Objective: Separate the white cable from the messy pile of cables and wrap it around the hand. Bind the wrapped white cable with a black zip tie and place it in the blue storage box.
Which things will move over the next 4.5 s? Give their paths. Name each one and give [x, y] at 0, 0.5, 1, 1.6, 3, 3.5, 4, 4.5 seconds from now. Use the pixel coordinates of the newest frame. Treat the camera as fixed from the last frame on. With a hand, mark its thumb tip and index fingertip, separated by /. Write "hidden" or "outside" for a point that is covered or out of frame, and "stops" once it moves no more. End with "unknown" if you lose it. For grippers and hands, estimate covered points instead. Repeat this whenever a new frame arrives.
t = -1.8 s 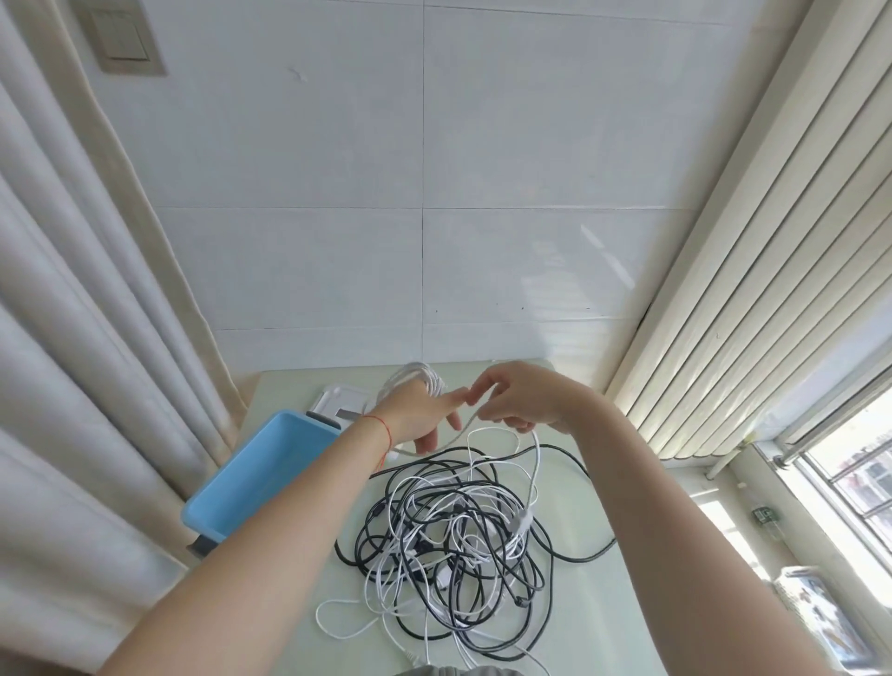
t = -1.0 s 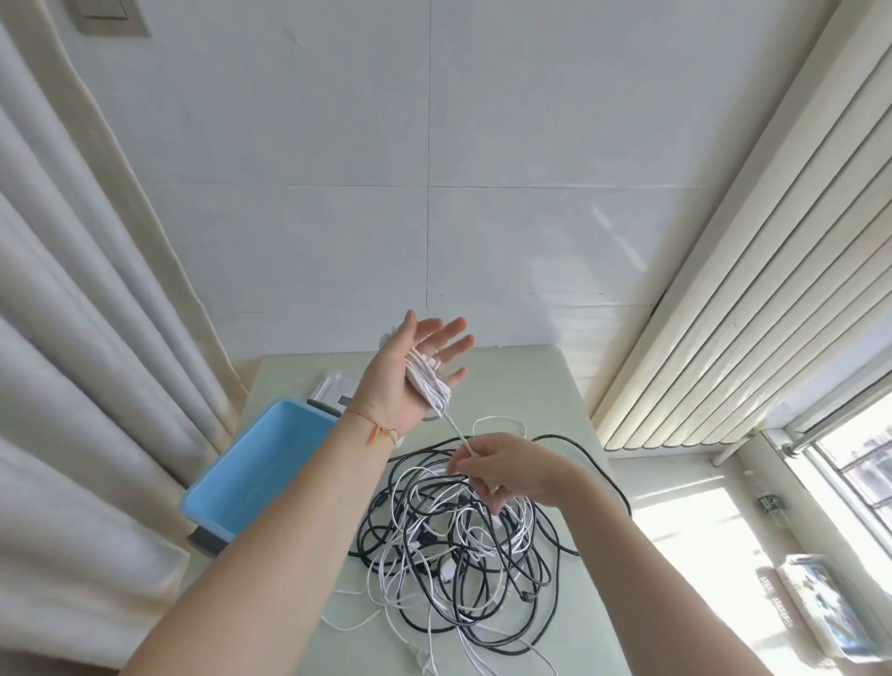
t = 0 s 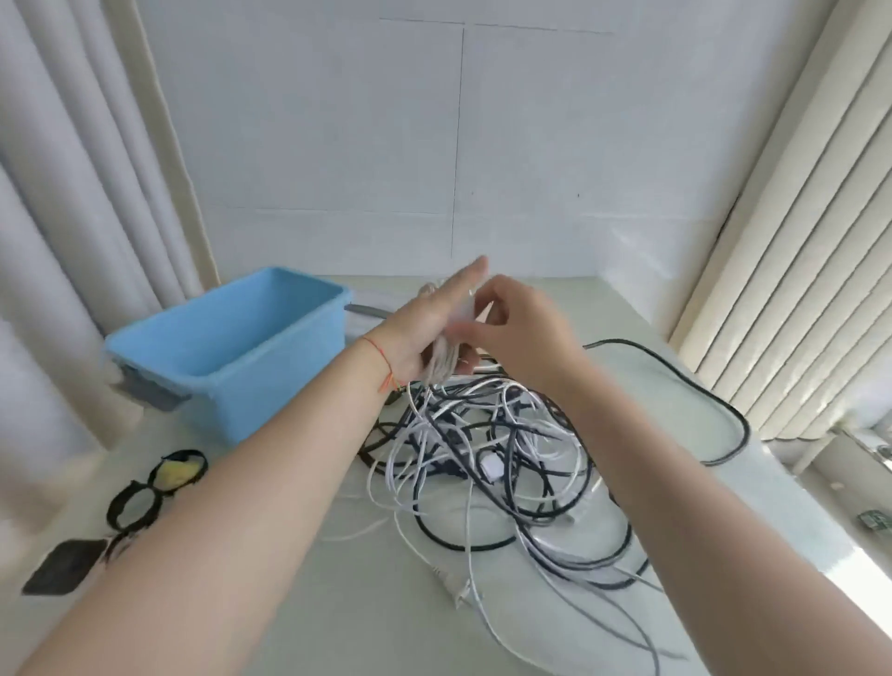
white cable (coiled): [443, 342] [359, 475] [352, 439] [395, 523] hidden hidden [358, 476] [353, 496]
black cable tie: hidden [135, 575] [135, 575] [135, 575] [112, 573] [200, 379] [384, 414] [375, 453]
tangled pile of black and white cables: [495, 453] [540, 451] [525, 417] [523, 425] stops
left hand: [496, 268]/[494, 331] [427, 521]/[386, 538] [409, 472]/[387, 486] [389, 560]/[379, 556] unknown
right hand: [449, 327]/[471, 320] [434, 557]/[423, 487] [459, 478]/[447, 456] [399, 565]/[369, 468] [103, 586]/[158, 570] [233, 392]/[216, 413] [386, 422]/[378, 423] [377, 463]/[378, 485]

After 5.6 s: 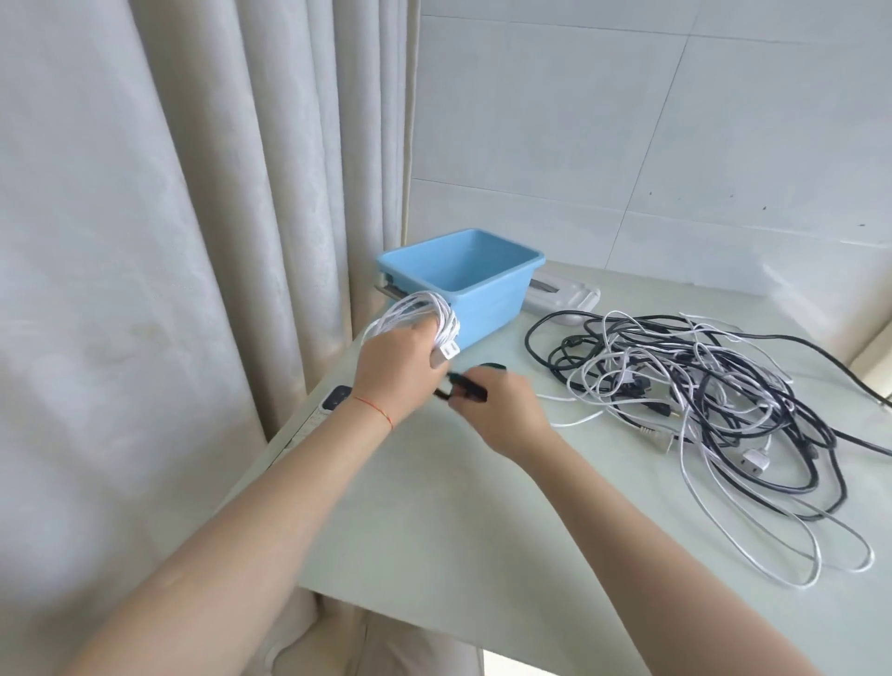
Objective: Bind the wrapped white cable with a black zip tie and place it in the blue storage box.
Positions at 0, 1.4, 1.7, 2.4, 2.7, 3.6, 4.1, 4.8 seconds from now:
white cable (coiled): [418, 318] [568, 400] [581, 417] [582, 442] [588, 446] [583, 393] [600, 398] [594, 397]
black cable tie: [464, 386] [606, 418] [616, 382] [603, 391] [618, 399] [669, 365] [617, 414] [589, 379]
left hand: [443, 339]/[428, 342] [616, 357]/[585, 396] [593, 326]/[595, 420] [600, 458]/[589, 438] [598, 452]/[599, 440] [600, 364]/[580, 398] [590, 364]/[597, 413] [573, 369]/[592, 402]
right hand: [458, 398]/[464, 405] [598, 394]/[598, 405] [583, 400]/[584, 376] [584, 415]/[581, 395] [601, 416]/[615, 425] [672, 361]/[645, 365] [615, 383]/[600, 411] [597, 393]/[608, 439]

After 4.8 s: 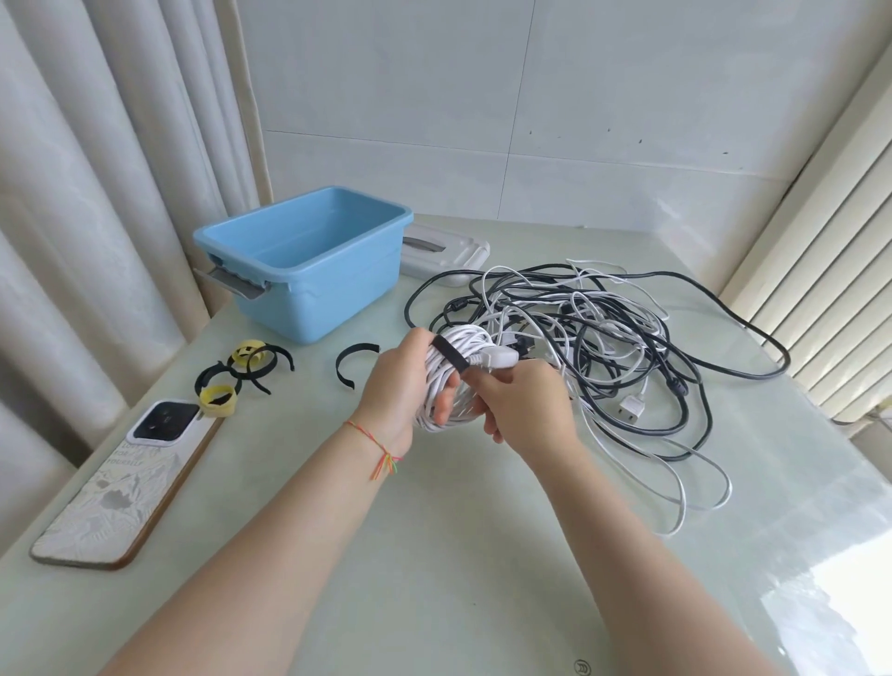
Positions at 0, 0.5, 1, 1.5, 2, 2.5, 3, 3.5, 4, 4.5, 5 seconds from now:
white cable (coiled): [457, 374] [463, 390] [472, 399] [442, 380] [436, 399] [427, 400] [429, 405] [431, 409] [431, 410] [430, 411] [443, 404]
black cable tie: [450, 354] [463, 367] [470, 369] [446, 367] [436, 362] [433, 364] [434, 365] [434, 371] [433, 371] [432, 363] [446, 349]
left hand: [434, 344]/[452, 381] [454, 348]/[473, 383] [473, 354]/[496, 395] [429, 347]/[433, 376] [436, 353]/[438, 366] [441, 343]/[441, 353] [434, 351]/[436, 356] [429, 343]/[437, 359] [424, 346]/[426, 369] [430, 338]/[433, 357] [443, 321]/[450, 331]
right hand: [465, 366]/[481, 415] [463, 378]/[475, 376] [499, 381]/[477, 366] [438, 396]/[438, 343] [438, 383]/[439, 351] [432, 393]/[434, 362] [436, 395]/[441, 375] [435, 405]/[440, 380] [434, 406]/[431, 375] [431, 403]/[426, 372] [432, 388]/[457, 357]

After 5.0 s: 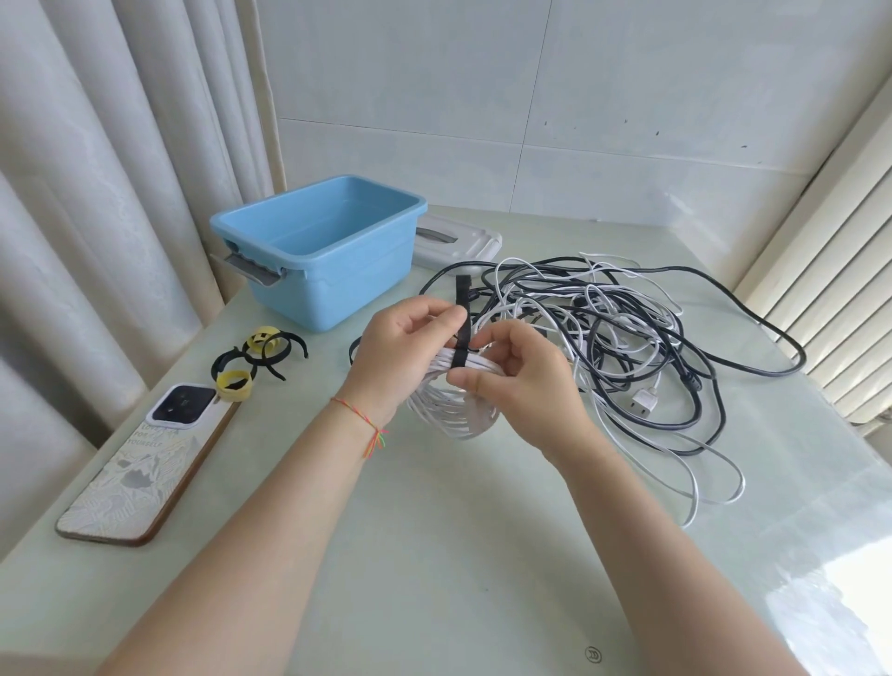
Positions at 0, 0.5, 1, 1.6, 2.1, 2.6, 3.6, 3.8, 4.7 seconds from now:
white cable (coiled): [457, 393] [480, 391] [474, 382] [478, 380] [488, 389] [497, 403] [494, 307] [493, 250] hidden
black cable tie: [461, 339] [495, 362] [480, 358] [480, 350] [499, 353] [510, 367] [490, 256] [481, 208] hidden
left hand: [458, 311]/[465, 321] [487, 368]/[491, 338] [466, 349]/[491, 335] [483, 346]/[484, 323] [494, 360]/[501, 334] [504, 376]/[514, 351] [495, 237]/[509, 253] [483, 204]/[489, 212] [361, 251]/[348, 255]
right hand: [446, 377]/[472, 347] [490, 347]/[491, 341] [482, 351]/[482, 353] [480, 354]/[511, 336] [504, 370]/[481, 345] [513, 350]/[520, 324] [528, 273]/[499, 262] [512, 236]/[504, 246] [408, 235]/[388, 225]

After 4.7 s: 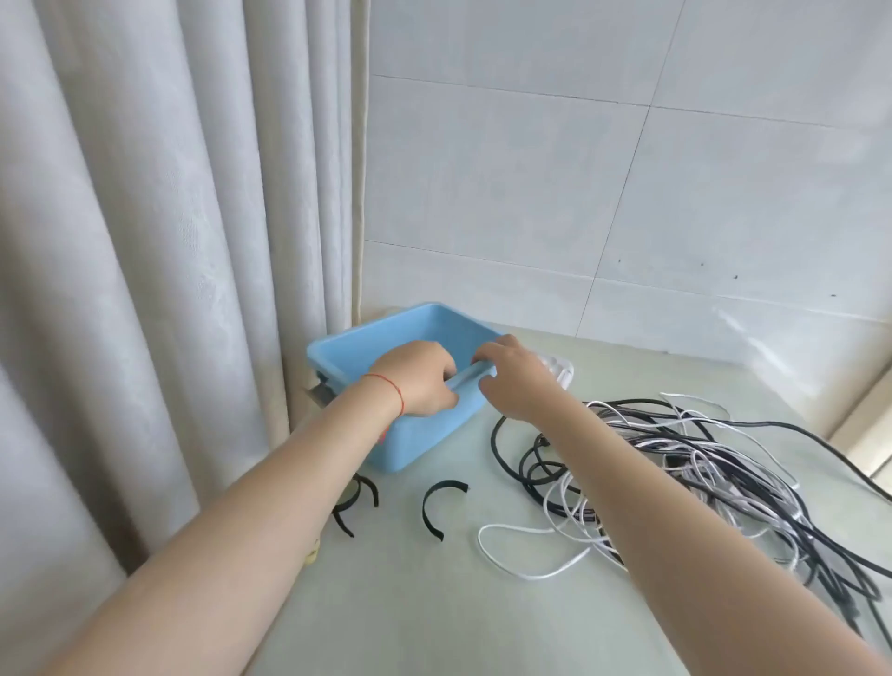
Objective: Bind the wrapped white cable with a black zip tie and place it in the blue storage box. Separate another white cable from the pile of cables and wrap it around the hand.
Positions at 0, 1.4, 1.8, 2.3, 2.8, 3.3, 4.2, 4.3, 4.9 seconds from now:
blue storage box: [404, 379] [435, 375] [413, 368] [412, 379] [417, 385] stops
white cable with plug: hidden [651, 484] [643, 476] [634, 461] [709, 388] [649, 494] [725, 564] [754, 572] [774, 536]
left hand: [447, 394]/[434, 398] [563, 415]/[563, 399] [524, 387]/[509, 368] [528, 396]/[522, 374] [600, 437]/[608, 451] [624, 453]/[632, 488] outside/[743, 639] outside/[772, 659] [794, 550]/[775, 603]
right hand: [494, 377]/[472, 363] [644, 469]/[682, 504] [670, 464]/[656, 472] [655, 444]/[659, 466] [743, 399]/[714, 398] [676, 492]/[687, 503] [807, 507]/[813, 522] [843, 503]/[843, 501] [837, 513]/[812, 516]

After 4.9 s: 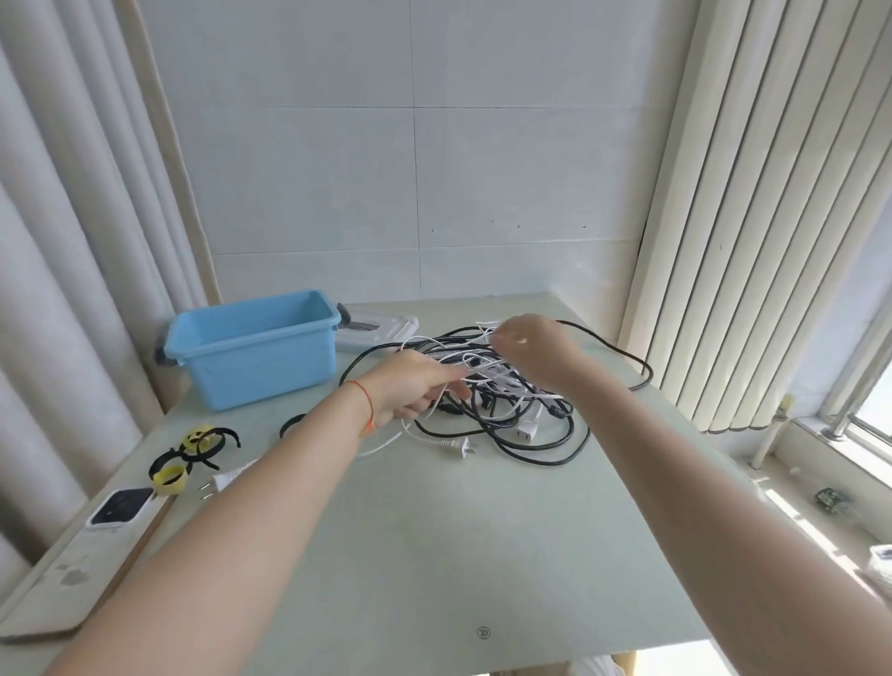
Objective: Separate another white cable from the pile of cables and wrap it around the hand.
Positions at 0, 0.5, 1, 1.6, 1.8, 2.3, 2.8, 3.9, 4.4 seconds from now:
white cable with plug: [467, 362] [445, 360] [434, 331] [446, 267] [456, 262] [499, 266] [472, 274] [489, 272] [459, 288]
left hand: [470, 363]/[466, 396] [397, 355]/[416, 352] [379, 329]/[397, 324] [430, 324]/[434, 290] [492, 322]/[493, 311] [417, 352]/[425, 358] [488, 337]/[499, 338] [370, 345]/[378, 347] [441, 336]/[462, 338]
right hand: [496, 339]/[495, 349] [481, 354]/[491, 366] [506, 374]/[512, 342] [468, 291]/[474, 321] [473, 278]/[477, 310] [566, 254]/[566, 273] [497, 282]/[482, 286] [525, 222]/[510, 228] [477, 267]/[470, 289]

